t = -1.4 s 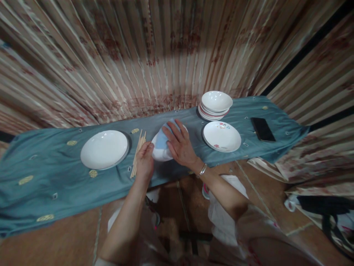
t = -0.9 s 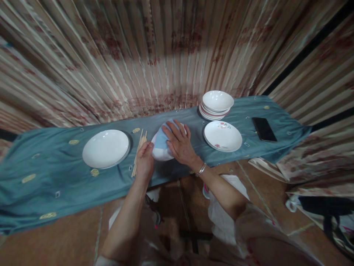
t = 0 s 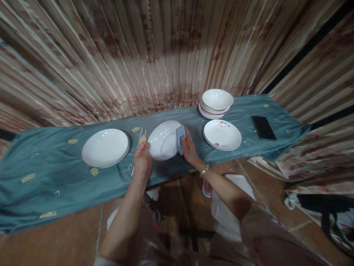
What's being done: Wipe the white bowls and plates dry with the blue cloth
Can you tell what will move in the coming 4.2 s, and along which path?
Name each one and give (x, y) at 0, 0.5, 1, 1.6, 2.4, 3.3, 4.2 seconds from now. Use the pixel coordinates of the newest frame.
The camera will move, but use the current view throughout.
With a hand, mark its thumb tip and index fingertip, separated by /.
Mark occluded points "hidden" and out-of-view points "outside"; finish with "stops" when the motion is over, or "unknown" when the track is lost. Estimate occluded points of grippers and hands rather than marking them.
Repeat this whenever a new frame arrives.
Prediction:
white shallow bowl: (165, 140) (166, 140) (168, 138) (173, 135) (166, 139) (162, 140) (157, 141)
blue cloth: (180, 138) (182, 144) (184, 140) (188, 131) (178, 130) (173, 132) (170, 141)
left hand: (151, 142)/(150, 146) (151, 142)/(148, 146) (154, 143)/(152, 143) (162, 147)/(161, 146) (150, 140)/(150, 139) (149, 142)/(148, 146) (146, 143)/(144, 144)
right hand: (182, 137)/(183, 125) (182, 142)/(181, 131) (184, 138)/(183, 127) (189, 131)/(188, 118) (179, 138)/(177, 120) (175, 137)/(176, 121) (168, 150)/(176, 134)

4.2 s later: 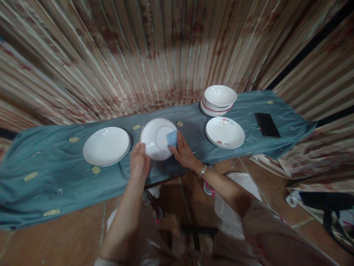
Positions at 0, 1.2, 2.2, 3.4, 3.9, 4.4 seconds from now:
white shallow bowl: (159, 139) (159, 139) (164, 133) stops
blue cloth: (172, 139) (165, 157) (165, 139) (170, 146) (162, 149) (162, 143)
left hand: (147, 141)/(146, 142) (149, 139)/(148, 139) (157, 142)/(157, 140) (154, 139)/(154, 138) (155, 139)/(155, 138) unknown
right hand: (170, 148)/(177, 132) (165, 167)/(169, 147) (163, 149)/(167, 128) (171, 153)/(173, 137) (166, 158)/(162, 142) (161, 151)/(161, 133)

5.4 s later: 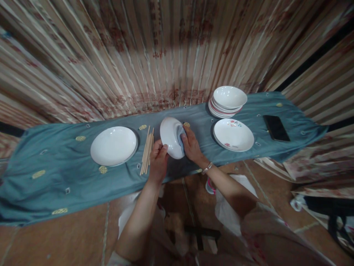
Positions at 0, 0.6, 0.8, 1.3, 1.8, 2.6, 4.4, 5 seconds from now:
white shallow bowl: (173, 137) (171, 137) (171, 136) (176, 134) (178, 133) (177, 133) (183, 135) (173, 134)
blue cloth: (181, 137) (181, 144) (179, 148) (181, 143) (182, 138) (182, 139) (191, 137) (183, 139)
left hand: (169, 144)/(168, 142) (167, 143)/(166, 140) (167, 142)/(165, 140) (173, 144)/(173, 141) (176, 146)/(176, 143) (174, 145)/(173, 141) (178, 148)/(180, 144) (170, 141)/(169, 140)
right hand: (184, 135)/(182, 126) (182, 150)/(183, 137) (181, 153)/(182, 138) (181, 147)/(184, 130) (185, 136)/(187, 122) (185, 137)/(186, 125) (192, 123)/(185, 127) (184, 134)/(184, 126)

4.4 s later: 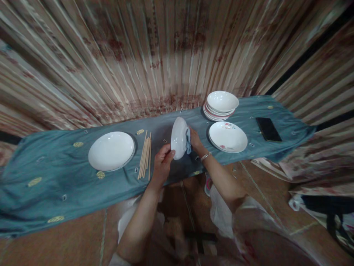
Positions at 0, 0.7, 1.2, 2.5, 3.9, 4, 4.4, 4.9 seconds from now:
white shallow bowl: (179, 138) (169, 138) (164, 140) (165, 139) (167, 139) (167, 140) (168, 138) (171, 138)
blue cloth: (188, 140) (180, 143) (175, 148) (168, 151) (177, 142) (178, 143) (171, 148) (171, 136)
left hand: (175, 151)/(176, 147) (166, 145)/(165, 144) (161, 145)/(159, 143) (159, 145)/(158, 142) (164, 148)/(163, 144) (164, 147)/(162, 144) (163, 146)/(161, 144) (171, 150)/(169, 146)
right hand: (188, 127)/(181, 131) (180, 137)/(181, 130) (180, 145)/(181, 128) (173, 158)/(167, 147) (179, 144)/(176, 135) (180, 146)/(177, 137) (178, 155)/(169, 144) (175, 144)/(172, 129)

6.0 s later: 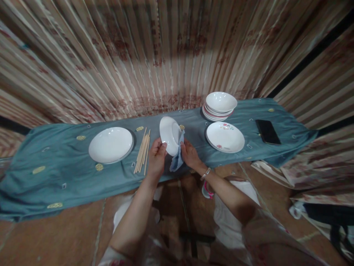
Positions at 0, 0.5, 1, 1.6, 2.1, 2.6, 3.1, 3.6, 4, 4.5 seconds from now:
white shallow bowl: (170, 136) (172, 134) (175, 132) (177, 136) (172, 136) (171, 136) (173, 137) (169, 137) (167, 136) (164, 136)
blue cloth: (178, 154) (179, 161) (179, 137) (184, 128) (186, 146) (186, 148) (189, 143) (186, 140) (186, 145) (183, 150)
left hand: (169, 142)/(167, 139) (168, 139)/(166, 137) (174, 142)/(172, 140) (173, 147)/(172, 146) (166, 150)/(164, 148) (163, 152)/(162, 149) (167, 153)/(165, 146) unknown
right hand: (181, 143)/(179, 137) (183, 152)/(181, 152) (184, 141)/(177, 129) (188, 126)/(184, 115) (187, 127)/(182, 127) (186, 133)/(182, 132) (190, 129)/(187, 123) (187, 131)/(184, 123) (185, 133)/(181, 129) (181, 140)/(179, 141)

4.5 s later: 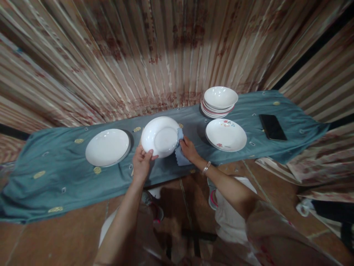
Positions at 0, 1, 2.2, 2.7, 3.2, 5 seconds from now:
white shallow bowl: (161, 137) (161, 138) (181, 139) (191, 135) (210, 132) (227, 133)
blue cloth: (181, 150) (186, 155) (190, 166) (193, 166) (203, 165) (194, 164)
left hand: (154, 149)/(148, 145) (156, 142)/(149, 142) (173, 152)/(176, 150) (168, 143)/(163, 136) (193, 139)/(189, 129) (187, 139)/(187, 133)
right hand: (179, 140)/(178, 141) (182, 144)/(179, 146) (185, 147)/(184, 151) (195, 148)/(192, 151) (208, 145)/(203, 147) (193, 144)/(191, 148)

